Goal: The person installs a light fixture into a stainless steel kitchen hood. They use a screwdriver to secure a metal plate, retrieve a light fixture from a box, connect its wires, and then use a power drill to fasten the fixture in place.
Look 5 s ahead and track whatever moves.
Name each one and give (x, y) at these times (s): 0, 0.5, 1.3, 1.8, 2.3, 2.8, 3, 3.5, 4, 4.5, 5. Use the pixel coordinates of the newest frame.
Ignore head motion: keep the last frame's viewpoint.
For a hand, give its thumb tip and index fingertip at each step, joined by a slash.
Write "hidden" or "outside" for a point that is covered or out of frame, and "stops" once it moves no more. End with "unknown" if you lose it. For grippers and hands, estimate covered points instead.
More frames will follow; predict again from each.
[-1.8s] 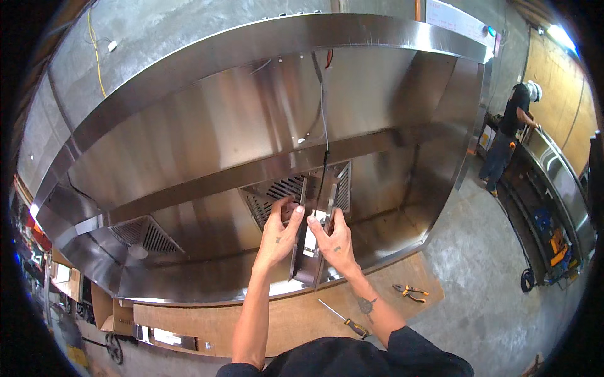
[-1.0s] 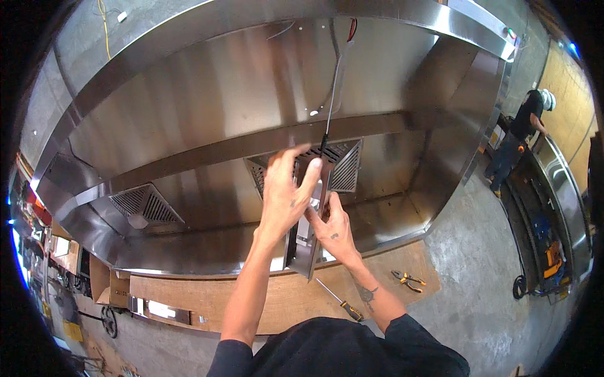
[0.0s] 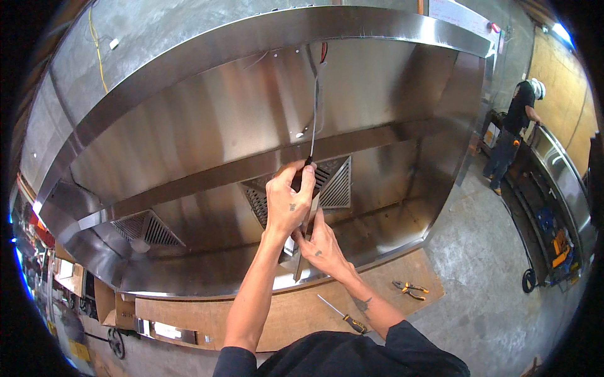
long shiny metal light fixture plate: (300, 234) (303, 234) (304, 250) (284, 232) (280, 297) (293, 302) (290, 300) (302, 306) stops
black and yellow screwdriver: (344, 317) (344, 317) (344, 317) (344, 317) (344, 317) (344, 317) (344, 317) (344, 317) (344, 317) (320, 278) (331, 266)
grey cable with black connector: (314, 121) (317, 118) (320, 121) (326, 123) hidden hidden hidden hidden hidden (319, 94) (319, 94)
left hand: (310, 168)/(307, 163) (312, 173)/(308, 169) (313, 179)/(315, 185) (271, 191)/(278, 201) (230, 303)/(238, 300) (250, 312)/(254, 314) (240, 312)/(244, 317) (233, 311)/(233, 314) (282, 325)/(280, 324) (289, 376)/outside (238, 319)/(239, 320)
right hand: (293, 229)/(308, 220) (315, 164)/(313, 161) (320, 166)/(312, 166) (339, 133)/(333, 132) (310, 313)/(311, 312) (320, 312)/(324, 303) (326, 308)/(326, 297) (383, 291)/(383, 287) (391, 295)/(390, 287) (369, 314)/(375, 300) (354, 305)/(358, 297)

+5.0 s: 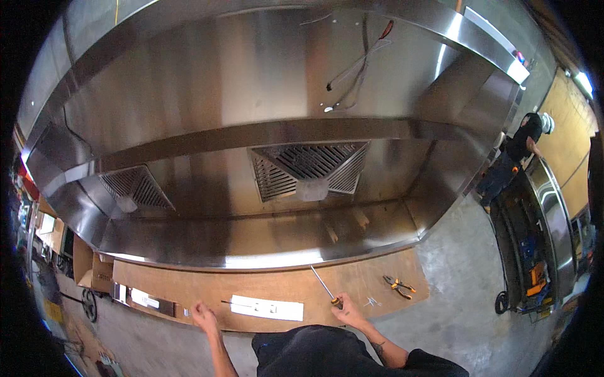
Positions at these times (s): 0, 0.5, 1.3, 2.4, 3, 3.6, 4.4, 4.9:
black and yellow screwdriver: (331, 296) (311, 191) (258, 168) (232, 194) (223, 197) (218, 196) (219, 183) (149, 121)
left hand: (200, 302)/(201, 303) (238, 151)/(239, 137) outside unknown
right hand: (331, 308)/(336, 299) (301, 218)/(303, 199) (273, 196)/(266, 176) (251, 225)/(246, 205) (244, 224)/(239, 203) (241, 223)/(235, 203) (243, 214)/(238, 191) (249, 137)/(240, 92)

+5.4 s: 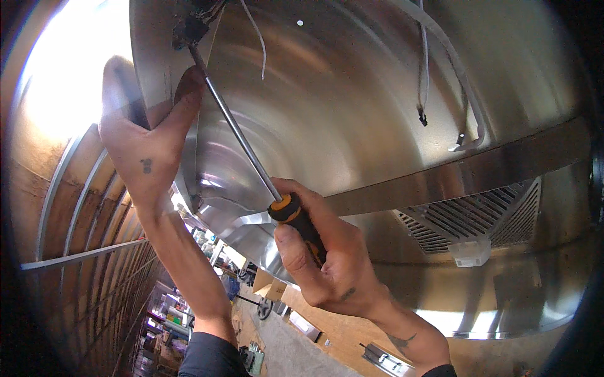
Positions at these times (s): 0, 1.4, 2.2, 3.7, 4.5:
black and yellow screwdriver: (267, 182) (297, 179) (361, 171) (532, 71) (532, 65)
left hand: (195, 78)/(163, 63) (198, 83)/(162, 55) (266, 98)/(227, 51) (421, 5)/outside outside
right hand: (280, 236)/(282, 184) (326, 213)/(285, 204) (383, 199)/(343, 198) (519, 81)/(512, 87) (535, 92)/(531, 80)

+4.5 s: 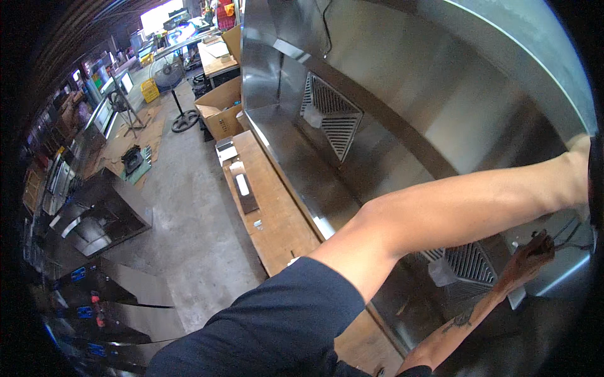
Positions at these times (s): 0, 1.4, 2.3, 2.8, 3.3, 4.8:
black and yellow screwdriver: (547, 245) (515, 194) stops
left hand: (578, 197)/(586, 182) (555, 131)/(575, 132) (485, 203)/(489, 205) (482, 206)/(486, 208) (479, 196)/(487, 209) (480, 191)/(490, 215)
right hand: (538, 250)/(539, 245) (503, 194)/(511, 201) (506, 193)/(500, 191) (504, 187)/(511, 187) (508, 194)/(512, 188) (504, 195)/(512, 188)

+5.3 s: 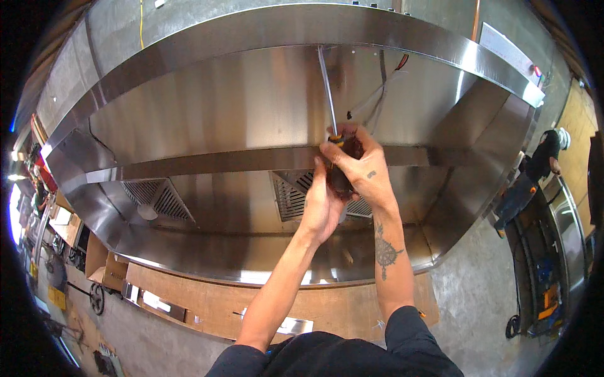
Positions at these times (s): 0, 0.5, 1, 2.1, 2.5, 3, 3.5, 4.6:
black and yellow screwdriver: (334, 130) (386, 268) (393, 254) (451, 158) (456, 151) (461, 145) (462, 150) (462, 153)
left hand: (316, 162)/(345, 161) (285, 250)/(293, 256) (258, 208)/(266, 213) (510, 161)/(508, 134) (545, 60)/(525, 15) (550, 70)/(536, 27) (555, 73)/(537, 27) (551, 66)/(532, 26)
right hand: (326, 149)/(331, 135) (380, 270)/(381, 266) (389, 263)/(392, 249) (454, 185)/(445, 161) (454, 186)/(453, 155) (458, 182)/(457, 150) (460, 188)/(456, 156) (464, 189)/(454, 159)

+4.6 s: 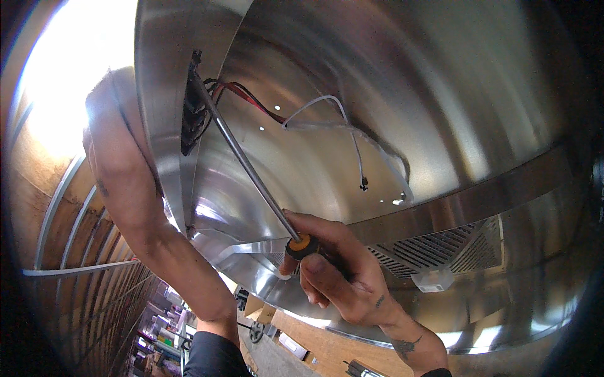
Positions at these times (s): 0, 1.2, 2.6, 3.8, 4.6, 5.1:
black and yellow screwdriver: (277, 211) (335, 200) (347, 223) (357, 212) (390, 168) (375, 198)
left hand: (99, 105)/(114, 89) (149, 86)/(168, 90) (373, 276)/(370, 251) (357, 249)/(378, 246) (389, 203)/(407, 196) (361, 237)/(390, 235)
right hand: (303, 266)/(287, 219) (353, 250)/(355, 200) (312, 246)/(332, 224) (330, 242)/(349, 214) (373, 197)/(387, 173) (346, 233)/(370, 197)

